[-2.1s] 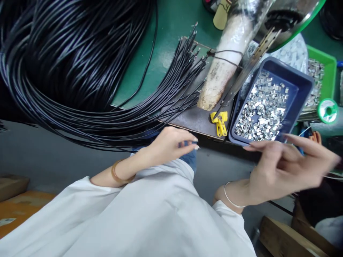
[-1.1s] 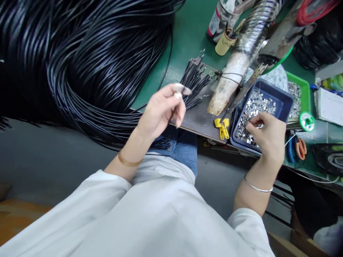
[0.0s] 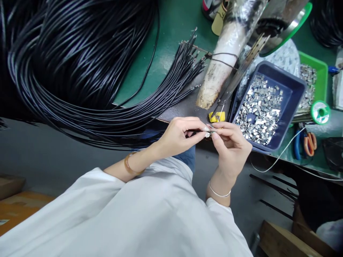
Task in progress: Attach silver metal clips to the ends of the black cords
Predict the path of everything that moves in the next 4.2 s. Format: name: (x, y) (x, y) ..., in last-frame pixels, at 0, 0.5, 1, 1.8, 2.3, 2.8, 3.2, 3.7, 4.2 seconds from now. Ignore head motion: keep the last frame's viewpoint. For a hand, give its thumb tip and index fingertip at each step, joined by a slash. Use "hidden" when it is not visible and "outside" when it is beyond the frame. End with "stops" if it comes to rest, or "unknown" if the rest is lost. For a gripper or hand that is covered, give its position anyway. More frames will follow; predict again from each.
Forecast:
black cord: (192, 131) (191, 133) (192, 132) (190, 122) (192, 118) (191, 121) stops
silver metal clip: (211, 131) (210, 132) (210, 132) (210, 121) (211, 117) (210, 120) stops
thin silver solder wire: (279, 157) (277, 157) (274, 155) (276, 153) (276, 150) (277, 150) (277, 149) (278, 146) (279, 145)
left hand: (209, 136)/(209, 136) (206, 134)/(206, 137) (212, 135)/(207, 137) (208, 124)/(207, 126) (211, 120)/(210, 121) (208, 123)/(210, 125) stops
right hand: (213, 133)/(213, 132) (211, 134)/(211, 132) (220, 134)/(220, 131) (211, 132)/(212, 132) (212, 130)/(214, 128) (211, 131)/(214, 129) (210, 130)/(214, 129) (211, 130)/(214, 129) (211, 127)/(213, 125)

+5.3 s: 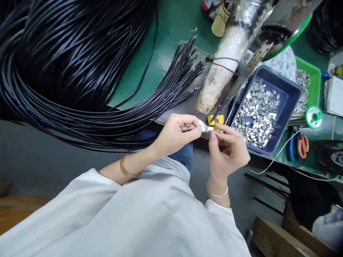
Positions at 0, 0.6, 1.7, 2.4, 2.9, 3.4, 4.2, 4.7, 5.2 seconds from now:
black cord: hidden hidden (184, 95) (192, 149) (188, 132) (191, 135) (188, 132) (190, 126) (191, 125)
silver metal clip: hidden hidden hidden (247, 124) (246, 133) (210, 132) (207, 132) (209, 127) (207, 126)
thin silver solder wire: (275, 157) (277, 152) (289, 147) hidden hidden (281, 164) (277, 159) (275, 157) (276, 155)
left hand: (206, 131)/(204, 134) (210, 125)/(209, 128) (177, 107)/(182, 98) (212, 163)/(209, 156) (205, 136)/(205, 134) (210, 138)/(205, 144) (210, 136)/(207, 135) (206, 128)/(204, 133) (203, 126)/(201, 135)
right hand: (211, 135)/(213, 133) (209, 131)/(212, 130) (271, 156)/(288, 146) (250, 128)/(253, 129) (247, 128)/(256, 134) (212, 135)/(211, 134) (224, 141)/(224, 137) (211, 136)/(213, 136) (214, 133)/(218, 134)

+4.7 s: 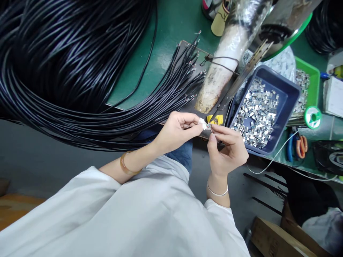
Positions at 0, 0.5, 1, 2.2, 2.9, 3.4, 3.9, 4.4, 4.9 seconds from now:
left hand: (205, 128)/(203, 133) (202, 125)/(200, 135) (202, 126)/(200, 134) (206, 125)/(207, 129) (209, 126)/(208, 130) (205, 128)/(207, 130) (206, 130)/(207, 128) (205, 126)/(205, 127) (206, 125)/(208, 127)

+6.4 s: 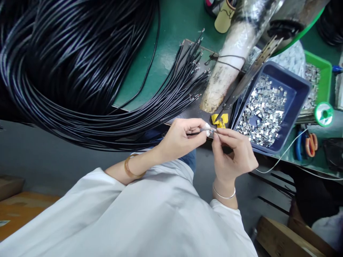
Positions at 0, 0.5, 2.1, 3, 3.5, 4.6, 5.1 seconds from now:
black cord: (194, 133) (194, 129) (192, 149) hidden hidden hidden hidden
black cord: hidden hidden hidden (189, 143) (195, 133) (194, 128) (196, 124)
silver metal clip: (213, 131) (213, 127) (209, 151) hidden hidden hidden hidden
silver metal clip: hidden hidden hidden (255, 134) (214, 130) (213, 130) (214, 124)
thin silver solder wire: (282, 156) (282, 152) hidden hidden (287, 163) (283, 160) (283, 156)
left hand: (210, 135)/(209, 138) (210, 130)/(206, 134) (201, 149)/(202, 146) (209, 145)/(210, 146) (218, 139)/(209, 138) (213, 131)/(211, 132) (212, 126)/(212, 129)

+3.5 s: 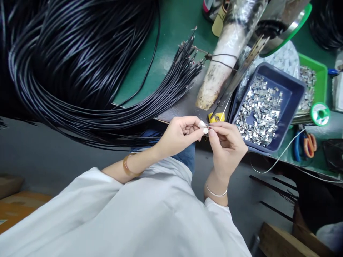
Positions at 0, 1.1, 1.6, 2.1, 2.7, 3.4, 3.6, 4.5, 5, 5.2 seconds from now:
black cord: (191, 129) (190, 125) (192, 121) (192, 119) (192, 122) stops
silver metal clip: (209, 127) (209, 127) (209, 121) stops
thin silver solder wire: (279, 158) (274, 153) (275, 150) (274, 147) stops
left hand: (213, 135)/(204, 135) (208, 128)/(206, 129) (207, 123)/(207, 126) (208, 122)/(208, 124) (208, 126)/(209, 125) (208, 125)/(209, 126) (208, 125)/(210, 125) (209, 126)/(209, 124) stops
right hand: (211, 131)/(211, 129) (219, 136)/(220, 133) (211, 129)/(214, 128) (211, 129)/(214, 127) stops

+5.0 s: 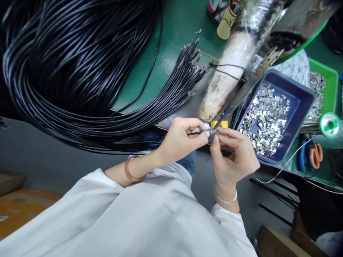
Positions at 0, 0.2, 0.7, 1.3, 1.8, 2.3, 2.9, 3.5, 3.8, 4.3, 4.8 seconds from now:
black cord: (195, 133) (195, 133) (194, 134) (192, 137) (189, 142) (191, 135) (193, 132) (193, 133) (193, 156) hidden hidden
black cord: hidden hidden hidden hidden hidden hidden hidden hidden hidden (183, 99) (174, 156)
silver metal clip: (214, 131) (214, 131) (214, 132) (212, 135) (209, 141) (213, 134) (213, 132) (214, 133) (209, 159) hidden hidden
silver metal clip: hidden hidden hidden hidden hidden hidden hidden hidden hidden (264, 123) (276, 126)
left hand: (212, 139)/(211, 137) (214, 137)/(212, 136) (213, 139)/(211, 138) (208, 139)/(207, 140) (207, 145)/(207, 145) (208, 137)/(207, 140) (216, 137)/(212, 136) (211, 137)/(210, 138) (203, 161)/(202, 165) (184, 103)/(184, 102) (198, 146)/(197, 141)
right hand: (215, 139)/(216, 138) (215, 138)/(216, 137) (214, 139)/(217, 137) (216, 140)/(218, 139) (207, 144)/(209, 144) (223, 143)/(228, 141) (213, 139)/(217, 142) (215, 139)/(218, 141) unknown

